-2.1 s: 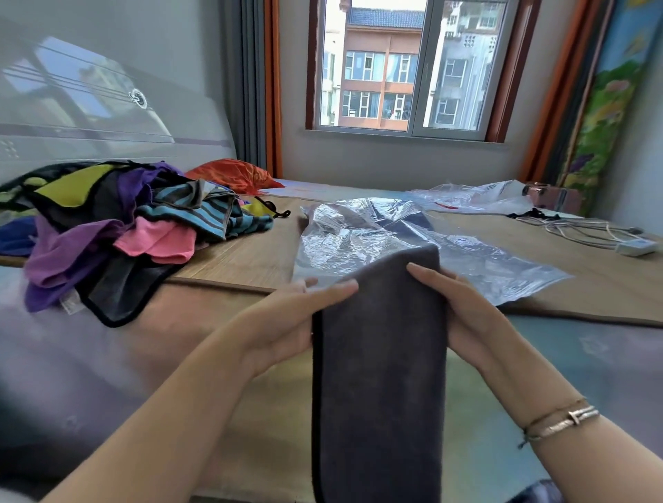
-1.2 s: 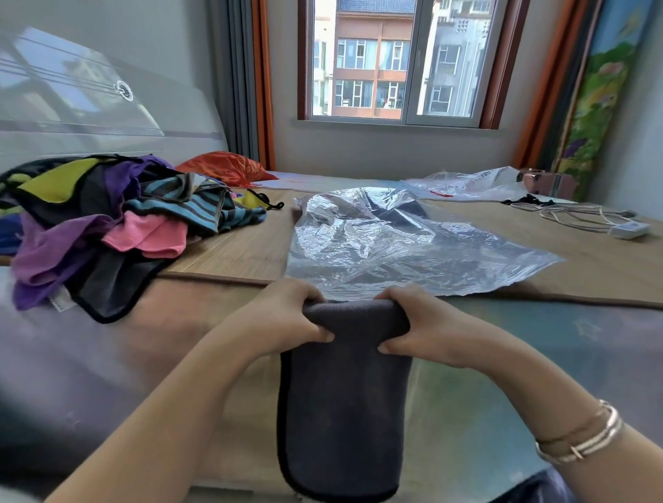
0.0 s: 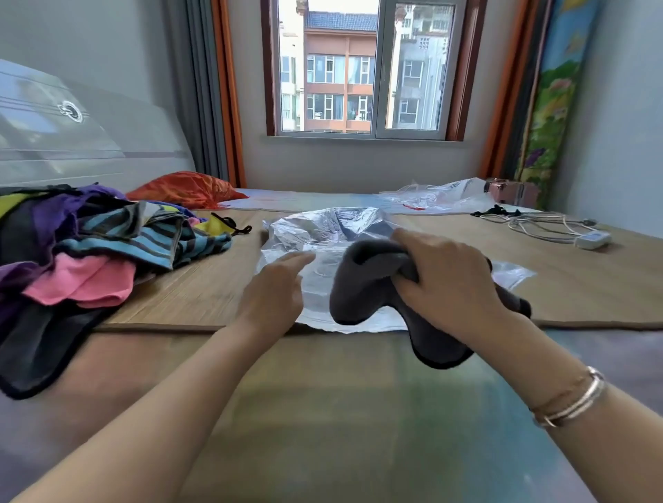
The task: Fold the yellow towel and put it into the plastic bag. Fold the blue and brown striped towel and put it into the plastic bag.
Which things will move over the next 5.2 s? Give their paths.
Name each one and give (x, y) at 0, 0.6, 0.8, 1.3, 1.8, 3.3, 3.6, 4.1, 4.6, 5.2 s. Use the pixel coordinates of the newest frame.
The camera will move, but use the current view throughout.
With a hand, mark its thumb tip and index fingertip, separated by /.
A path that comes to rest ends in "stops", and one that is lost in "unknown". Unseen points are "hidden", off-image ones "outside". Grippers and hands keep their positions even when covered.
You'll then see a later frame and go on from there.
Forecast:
dark gray towel with black trim: (414, 301) (356, 286) (352, 284) (347, 267) (320, 249) (316, 235) stops
clear plastic bag with purple panel: (347, 254) (401, 250) (390, 253) (392, 226) (367, 233) (374, 254) (376, 268) (374, 247) stops
left hand: (295, 274)/(314, 248) (313, 238)/(304, 199) (293, 245)/(304, 199) (307, 196)/(310, 182) (285, 201)/(290, 177) (291, 217)/(281, 195) (290, 235)/(289, 207) (307, 225)/(300, 200) (222, 244)/(231, 228) (93, 301)/(97, 280)
right hand: (393, 267)/(398, 258) (359, 247)/(349, 237) (358, 234)/(349, 242) (338, 235)/(331, 230) (310, 245)/(315, 226) (322, 287)/(325, 271) (328, 306)/(332, 290) (340, 279)/(340, 267) (274, 266)/(279, 274) (147, 274)/(144, 268)

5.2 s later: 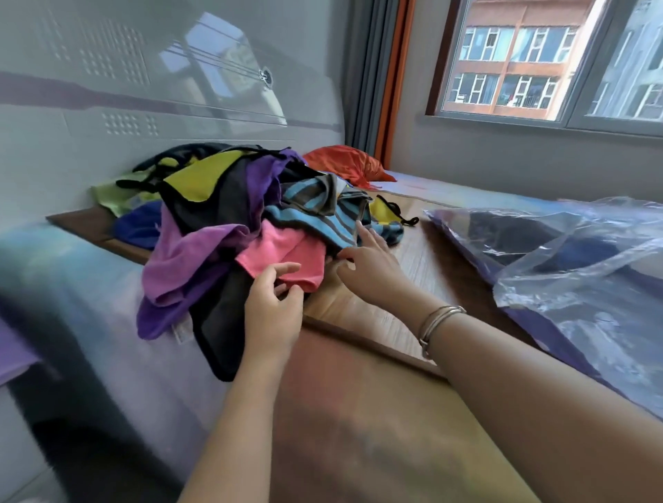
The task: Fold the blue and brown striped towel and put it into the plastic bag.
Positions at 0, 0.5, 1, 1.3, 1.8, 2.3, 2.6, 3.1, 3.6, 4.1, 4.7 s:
blue and brown striped towel: (319, 213) (324, 220) (311, 220) (317, 221) (389, 284) (405, 362) (427, 378) outside outside outside outside
left hand: (294, 287)/(302, 264) (320, 292)/(304, 256) (291, 277)/(286, 235) (306, 277)/(276, 235) (349, 282)/(330, 279) (336, 329)/(250, 297) (304, 325)/(234, 306) (553, 468)/(533, 430) (541, 404)/(517, 379) (441, 354)/(425, 319) (629, 441)/(587, 407)
right hand: (341, 264)/(334, 253) (375, 249)/(369, 254) (319, 268)/(333, 217) (368, 242)/(352, 231) (528, 301)/(474, 284) (544, 484)/(524, 440) (596, 453)/(615, 474) outside outside outside outside

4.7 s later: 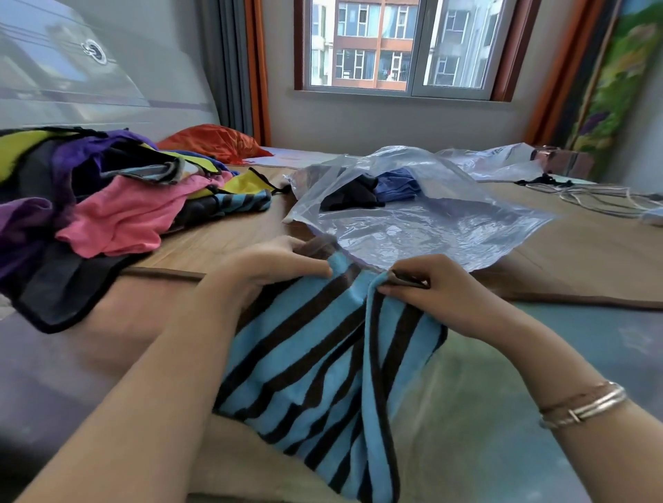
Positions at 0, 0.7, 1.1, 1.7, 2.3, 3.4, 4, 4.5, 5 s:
clear plastic bag with purple panel: (409, 209) (409, 209) (409, 209) (409, 209) (409, 209) (409, 209) (409, 209) (392, 201) (405, 204)
blue and brown striped towel: (331, 368) (393, 402) (361, 401) (352, 379) (392, 345) (371, 377) (434, 287) (394, 220) (404, 231)
left hand: (336, 278)/(326, 270) (357, 272)/(384, 271) (337, 270)/(347, 263) (315, 245)/(332, 227) (338, 249)/(328, 249) (346, 349)/(320, 322) (399, 242)/(368, 227) (368, 239)/(349, 221) (343, 228)/(342, 191)
right hand: (376, 285)/(396, 300) (347, 260)/(377, 274) (378, 290)/(420, 305) (431, 213)/(427, 239) (437, 248)/(416, 240) (432, 343)/(427, 300) (452, 252)/(450, 248) (410, 195)/(409, 191) (417, 198)/(422, 206)

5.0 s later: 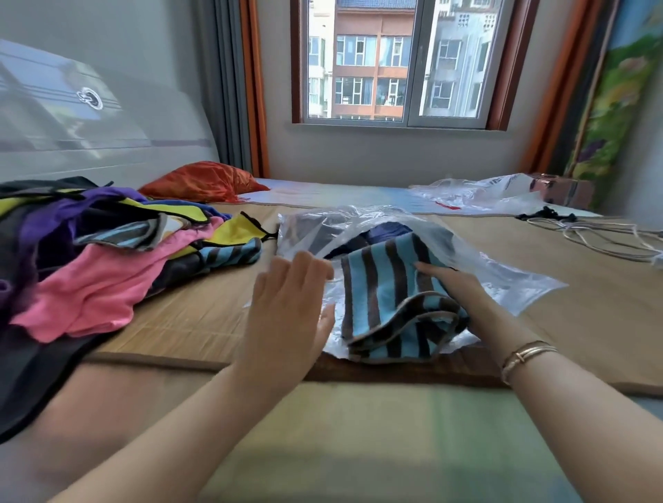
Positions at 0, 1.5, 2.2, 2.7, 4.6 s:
clear plastic bag with purple panel: (399, 270) (475, 272) (481, 279) (468, 287) (447, 284)
blue and brown striped towel: (399, 299) (456, 310) (426, 287) (433, 258) (392, 242)
left hand: (328, 311)/(324, 277) (397, 176)/(393, 189) (436, 179)/(418, 185) (403, 188)/(400, 194) (386, 200)/(382, 194)
right hand: (411, 264)/(418, 270) (437, 260)/(441, 254) (419, 243)/(413, 246) (398, 262)/(407, 242) (371, 306)/(373, 288)

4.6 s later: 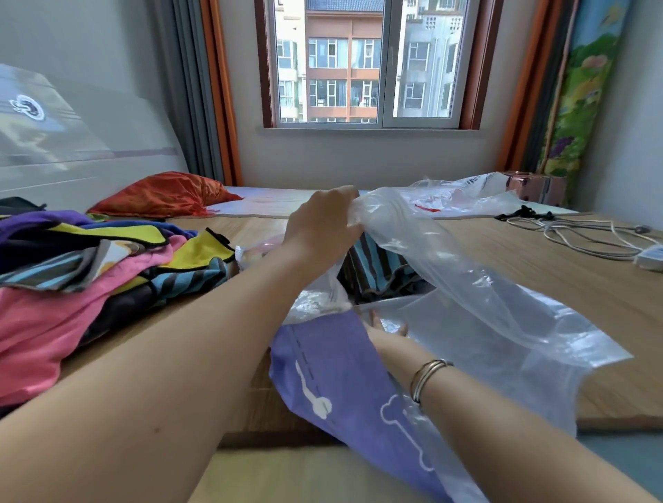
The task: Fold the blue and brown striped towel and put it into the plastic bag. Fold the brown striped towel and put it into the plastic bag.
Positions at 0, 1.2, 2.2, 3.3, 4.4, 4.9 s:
clear plastic bag with purple panel: (435, 316) (425, 393) stops
brown striped towel with orange rings: (171, 284) (171, 284) (171, 284) (81, 253) (152, 338) (222, 396)
left hand: (360, 219)/(354, 211) (88, 413)/(64, 383) (27, 416)/outside (38, 348)/(3, 303) outside unknown
right hand: (350, 336)/(353, 313) (151, 434)/(150, 412) (92, 304)/(101, 312) (76, 261)/(77, 264) (119, 364)/(99, 390) unknown

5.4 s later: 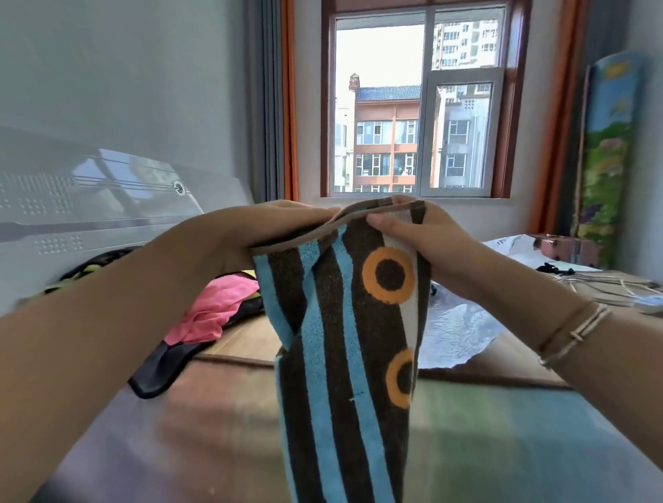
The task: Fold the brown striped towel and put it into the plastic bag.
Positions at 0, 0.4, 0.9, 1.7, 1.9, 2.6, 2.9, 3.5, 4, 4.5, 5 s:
clear plastic bag with purple panel: (456, 327) (456, 327) (456, 327) (456, 327) (456, 327) (456, 327) (456, 327) (456, 327) (403, 264) (386, 250) (379, 262)
brown striped towel with orange rings: (347, 347) (357, 338) (319, 348) (340, 482) outside outside outside (410, 349) (408, 272) (364, 298) (367, 299)
left hand: (346, 221)/(345, 247) (302, 232)/(302, 223) (312, 208)/(307, 205) (291, 364)/(299, 372) (292, 467)/outside outside outside (350, 297)/(339, 292) (344, 272)/(349, 244) (342, 284)/(335, 267) (335, 253)/(336, 256)
right hand: (367, 218)/(365, 219) (374, 212)/(382, 215) (375, 301)/(365, 293) (400, 436)/(379, 436) outside/(371, 493) (355, 495)/(372, 488) (346, 502)/(369, 486) (432, 326)/(425, 325) (423, 260)/(425, 247) (375, 308)/(388, 292) (352, 307)/(366, 297)

